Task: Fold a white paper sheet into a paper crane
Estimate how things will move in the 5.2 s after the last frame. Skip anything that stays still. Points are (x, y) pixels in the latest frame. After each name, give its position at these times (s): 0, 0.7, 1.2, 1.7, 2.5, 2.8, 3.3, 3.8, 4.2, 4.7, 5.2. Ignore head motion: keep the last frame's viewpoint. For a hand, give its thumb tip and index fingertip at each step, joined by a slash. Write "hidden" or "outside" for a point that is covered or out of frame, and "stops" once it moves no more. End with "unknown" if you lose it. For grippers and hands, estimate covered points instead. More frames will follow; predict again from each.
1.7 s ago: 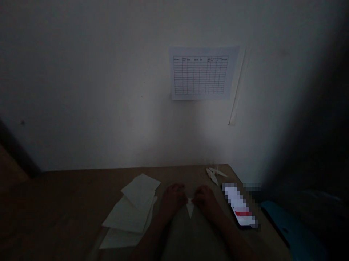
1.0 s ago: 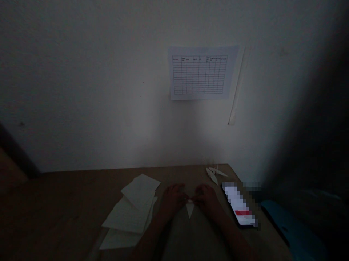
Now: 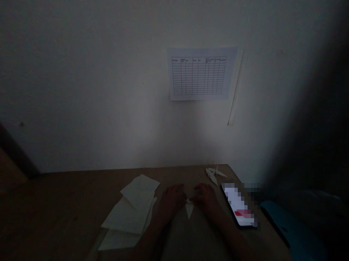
left hand: (183, 202)/(186, 199) (183, 204)/(183, 201) (183, 204)/(183, 201) (184, 210)/(184, 200) (187, 206)/(188, 198) (187, 206)/(188, 198) (187, 204)/(185, 202) stops
right hand: (196, 201)/(190, 200) (196, 201)/(194, 203) (196, 207)/(195, 203) (197, 203)/(195, 201) (194, 201)/(190, 198) (196, 198)/(194, 197) (196, 198)/(196, 198) (198, 198)/(192, 193) (197, 198)/(191, 196) (198, 197)/(195, 195) (199, 198)/(197, 197)

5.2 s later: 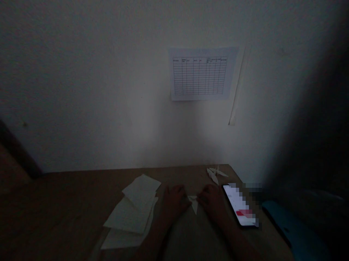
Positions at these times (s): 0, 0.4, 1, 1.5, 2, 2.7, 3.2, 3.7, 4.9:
left hand: (188, 203)/(187, 195) (189, 203)/(189, 197) (190, 203)/(190, 194) (190, 199)/(189, 196) (187, 201)/(191, 196) (188, 203)/(191, 196) (188, 208)/(189, 205) (191, 212)/(189, 205) (189, 209)/(189, 203)
right hand: (200, 198)/(198, 197) (200, 193)/(199, 195) (198, 196)/(195, 195) (198, 196)/(194, 195) (198, 197)/(194, 196) (202, 200)/(197, 198) (203, 208)/(198, 204) (200, 213)/(197, 208) (201, 212)/(196, 209)

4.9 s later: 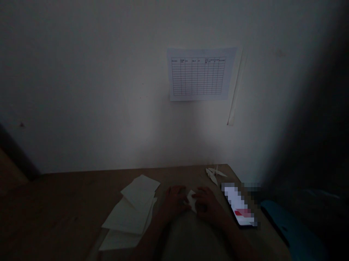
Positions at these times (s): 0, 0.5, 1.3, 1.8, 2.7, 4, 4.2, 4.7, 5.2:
left hand: (188, 209)/(188, 203) (190, 209)/(188, 200) (195, 209)/(189, 202) (194, 210)/(188, 202) (187, 206)/(189, 195) (187, 200)/(188, 195) (187, 201)/(188, 194) (189, 198)/(188, 194) (187, 201)/(188, 193)
right hand: (200, 213)/(195, 209) (198, 207)/(193, 197) (198, 206)/(194, 198) (199, 205)/(194, 197) (205, 206)/(195, 194) (200, 197)/(195, 186) (201, 199)/(195, 186) (198, 198)/(195, 187) (201, 201)/(195, 189)

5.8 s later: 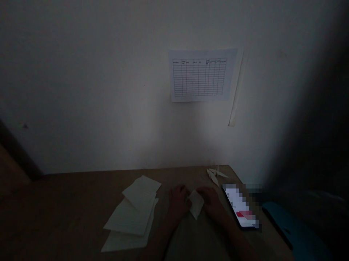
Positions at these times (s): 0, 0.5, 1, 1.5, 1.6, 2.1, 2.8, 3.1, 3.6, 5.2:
small folded white origami paper: (196, 204) (195, 203) (194, 202) (193, 203) (193, 203) (193, 203) (192, 208) stops
left hand: (187, 202)/(189, 194) (189, 201)/(189, 195) (191, 206)/(190, 194) (196, 215)/(190, 192) (196, 216)/(190, 193) (197, 216)/(190, 193) (190, 195)/(191, 192) stops
right hand: (205, 203)/(197, 193) (203, 202)/(198, 193) (201, 204)/(196, 193) (201, 203)/(195, 192) (200, 202)/(195, 192) (200, 199)/(198, 195) (198, 201)/(196, 201) stops

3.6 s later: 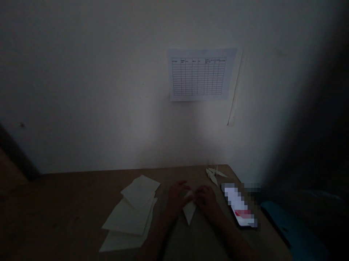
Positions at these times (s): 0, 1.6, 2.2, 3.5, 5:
small folded white origami paper: (189, 209) (190, 210) (190, 210) (195, 200) (194, 205)
left hand: (191, 195)/(189, 190) (189, 194)/(189, 194) (188, 192)/(189, 192) (185, 198)/(189, 194) (188, 199)/(188, 200)
right hand: (195, 200)/(194, 200) (195, 201)/(195, 202) (196, 198)/(194, 198) (205, 194)/(201, 194) (202, 198)/(198, 196)

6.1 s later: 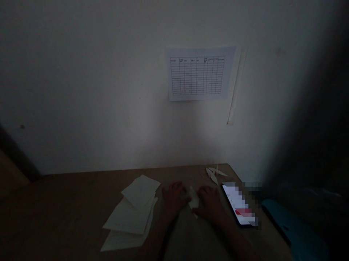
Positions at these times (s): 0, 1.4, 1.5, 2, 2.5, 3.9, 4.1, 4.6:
left hand: (187, 198)/(186, 192) (186, 195)/(187, 185) (186, 195)/(187, 190) (183, 194)/(182, 193) (193, 203)/(196, 192) (177, 190)/(179, 187) stops
right hand: (194, 210)/(196, 195) (206, 204)/(194, 196) (206, 203)/(194, 197) (202, 201)/(195, 200) (202, 202)/(196, 201) (200, 198)/(197, 202) stops

